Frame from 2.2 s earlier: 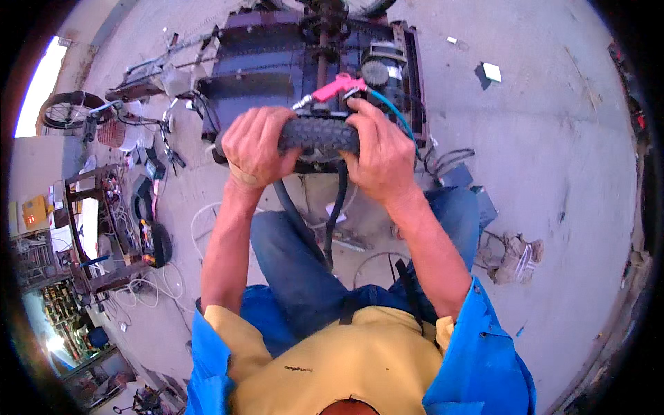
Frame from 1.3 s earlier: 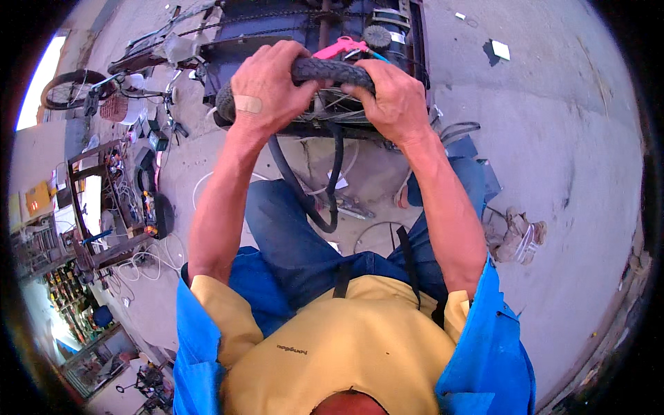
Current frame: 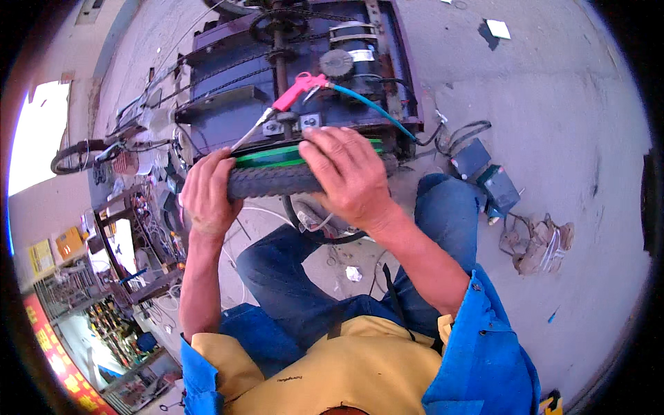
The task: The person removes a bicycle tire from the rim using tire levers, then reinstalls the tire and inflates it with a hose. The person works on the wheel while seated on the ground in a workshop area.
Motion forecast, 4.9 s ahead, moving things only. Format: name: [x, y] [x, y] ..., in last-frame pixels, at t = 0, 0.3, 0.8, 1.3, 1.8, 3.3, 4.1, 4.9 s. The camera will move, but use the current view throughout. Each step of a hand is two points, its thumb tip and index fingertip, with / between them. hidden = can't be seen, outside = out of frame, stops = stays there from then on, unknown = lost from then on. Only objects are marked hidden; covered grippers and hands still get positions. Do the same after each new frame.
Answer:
spoked wheel with black tire: [296, 178] [309, 174] [303, 167] [276, 186] [287, 154] [292, 152] [259, 187] [257, 187]
metal tire lever: [355, 245] [355, 245] [355, 245] [355, 245] [370, 241] [379, 248] [204, 230] [211, 214]
left hand: [230, 175]/[229, 156] [217, 177]/[213, 162] [219, 173]/[218, 149] [243, 158]/[232, 140] [384, 247]/[385, 244] [400, 250]/[405, 243] [231, 176]/[198, 158] [235, 150]/[222, 126]
right hand: [318, 173]/[307, 146] [330, 166]/[326, 139] [338, 170]/[323, 129] [295, 173]/[265, 147] [301, 140]/[297, 108] [316, 146]/[293, 109] [266, 166]/[250, 120] [219, 184]/[224, 162]

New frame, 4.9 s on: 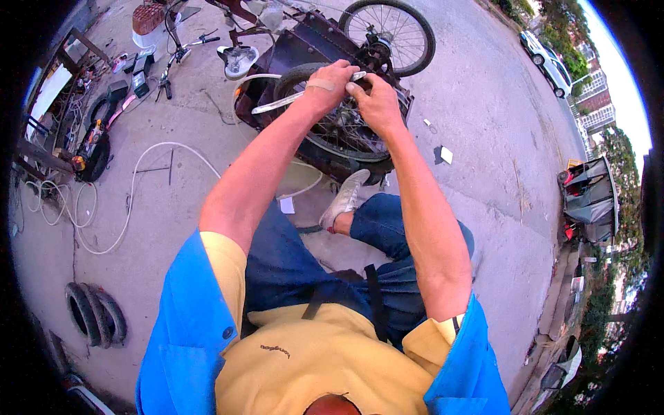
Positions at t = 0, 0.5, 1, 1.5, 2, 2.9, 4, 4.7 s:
spoked wheel with black tire: [340, 112] [342, 113] [350, 115] [355, 113] [365, 112] [371, 111] [366, 116] [387, 138]
metal tire lever: [303, 94] [403, 102] [360, 211] [356, 160] [356, 150] [359, 160] [405, 166] [357, 187]
left hand: [348, 85]/[357, 70] [352, 96]/[359, 68] [351, 90]/[365, 75] [358, 99]/[376, 90] [367, 110]/[380, 105] [379, 125]/[392, 95] [399, 118]/[381, 95] [408, 116]/[404, 110]
right hand: [350, 86]/[356, 83] [458, 93]/[451, 92] [363, 183]/[352, 187] [356, 137]/[349, 139] [357, 131]/[350, 130] [347, 163]/[336, 168] [398, 170]/[385, 166] [367, 181]/[358, 182]

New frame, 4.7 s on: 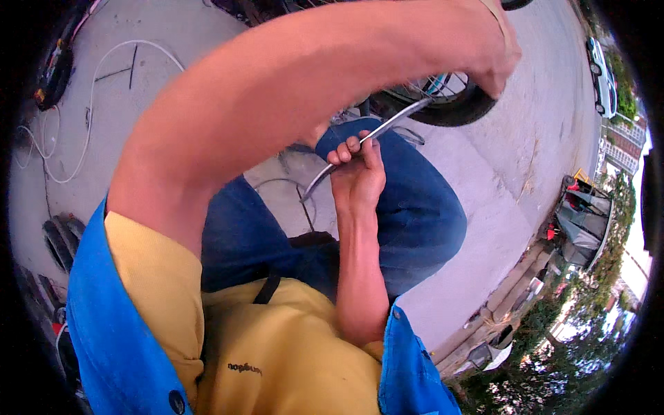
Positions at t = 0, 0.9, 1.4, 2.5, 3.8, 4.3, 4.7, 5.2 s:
spoked wheel with black tire: [436, 91] [413, 42] [438, 61] [447, 72] [453, 81] [456, 80] [436, 65] [429, 57]
metal tire lever: [361, 142] [362, 90] [353, 90] hidden [342, 126] [407, 162] [442, 141] [414, 163]
left hand: [486, 78]/[479, 62] [467, 77]/[465, 36] [408, 0]/[467, 16] [440, 85]/[455, 80] [440, 103]/[464, 70] [442, 94]/[470, 69] [449, 89]/[456, 54] [452, 74]/[462, 38]
right hand: [378, 135]/[364, 132] [380, 93]/[359, 90] [349, 88]/[335, 87] [277, 107]/[287, 92] [345, 114]/[329, 114] [413, 145]/[398, 165] [446, 154]/[436, 151] [413, 175]/[402, 177]

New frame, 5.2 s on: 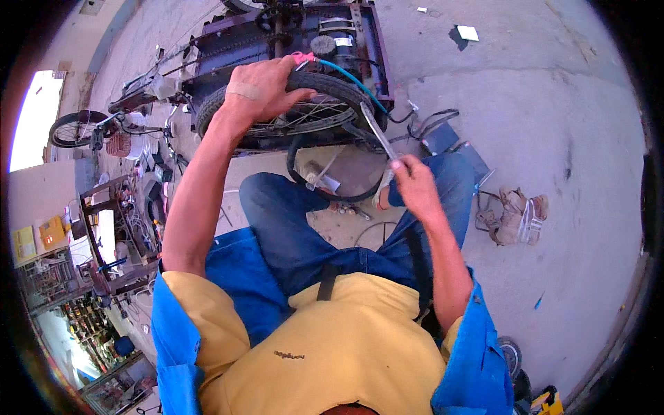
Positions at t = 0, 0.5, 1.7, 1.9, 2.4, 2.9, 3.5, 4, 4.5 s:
spoked wheel with black tire: [285, 106] [278, 107] [284, 120] [283, 122] [282, 121] [278, 107] [278, 103] [281, 103] [276, 110]
metal tire lever: [390, 154] [335, 160] hidden hidden [306, 167] [301, 170] [350, 202] [471, 224] hidden
left hand: [308, 93]/[288, 69] [225, 117]/[222, 80] [261, 120]/[266, 102] [264, 122]/[266, 104] [282, 131]/[272, 89] [275, 113]/[255, 83] [279, 82]/[258, 74] [244, 106]/[234, 81] [299, 135]/[266, 117]
right hand: [394, 163]/[395, 171] [339, 169]/[337, 175] [307, 166]/[307, 151] [300, 171]/[298, 152] [302, 174]/[299, 184] [290, 164]/[283, 155] [352, 193]/[337, 179] [461, 228]/[466, 215] [454, 271]/[454, 271]

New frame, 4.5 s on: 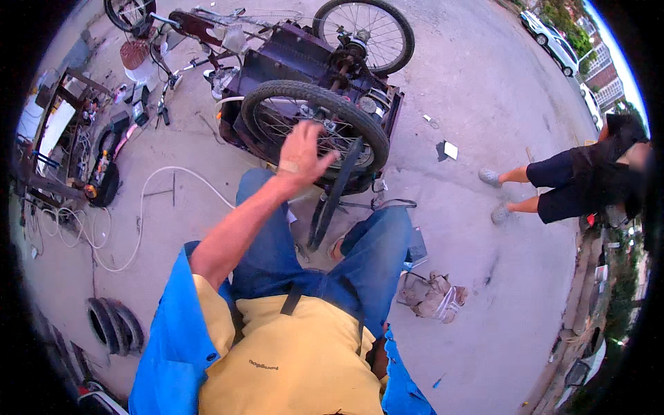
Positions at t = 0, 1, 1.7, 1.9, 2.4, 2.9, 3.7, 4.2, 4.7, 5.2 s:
black rubber inner tube: [332, 192] [318, 175] [310, 170] [311, 170] [299, 168] [309, 153] [313, 147] [315, 154] [309, 154] [296, 138]
left hand: [335, 154]/[324, 126] [307, 116]/[302, 117] [304, 112]/[298, 105] [311, 111]/[301, 105] [312, 120]/[300, 111] [362, 127]/[368, 125] [357, 119]/[359, 123] [366, 189]/[359, 170] [363, 148]/[350, 128] [362, 137]/[353, 121]
right hand: [372, 333]/[372, 333] [375, 316]/[375, 316] [466, 230]/[469, 225] [405, 389]/[408, 371] [382, 165]/[380, 95] [380, 135]/[391, 116] [373, 132]/[381, 107] [396, 143]/[402, 137] [374, 142]/[389, 110] [379, 148]/[392, 119]

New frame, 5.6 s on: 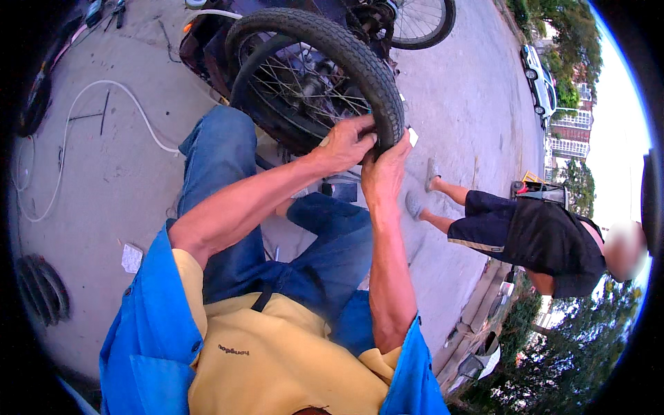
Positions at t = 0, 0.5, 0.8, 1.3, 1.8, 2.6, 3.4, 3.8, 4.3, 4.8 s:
black rubber inner tube: [285, 93] [285, 93] [291, 95] [299, 92] [304, 94] [295, 101] hidden hidden hidden hidden
left hand: [378, 143]/[390, 126] [370, 120]/[382, 88] [361, 135]/[361, 114] [374, 144]/[386, 134] [364, 120]/[374, 89] [366, 146]/[370, 136] [375, 132]/[376, 124] [371, 127]/[375, 120] [360, 139]/[352, 121] [349, 160]/[351, 144]
right hand: [372, 150]/[406, 127] [374, 157]/[409, 135] [371, 145]/[408, 128] [367, 153]/[400, 136] [367, 149]/[403, 136] [362, 156]/[388, 142] [370, 148]/[388, 127] [367, 147]/[387, 122] [374, 139]/[393, 115] [382, 155]/[402, 137]

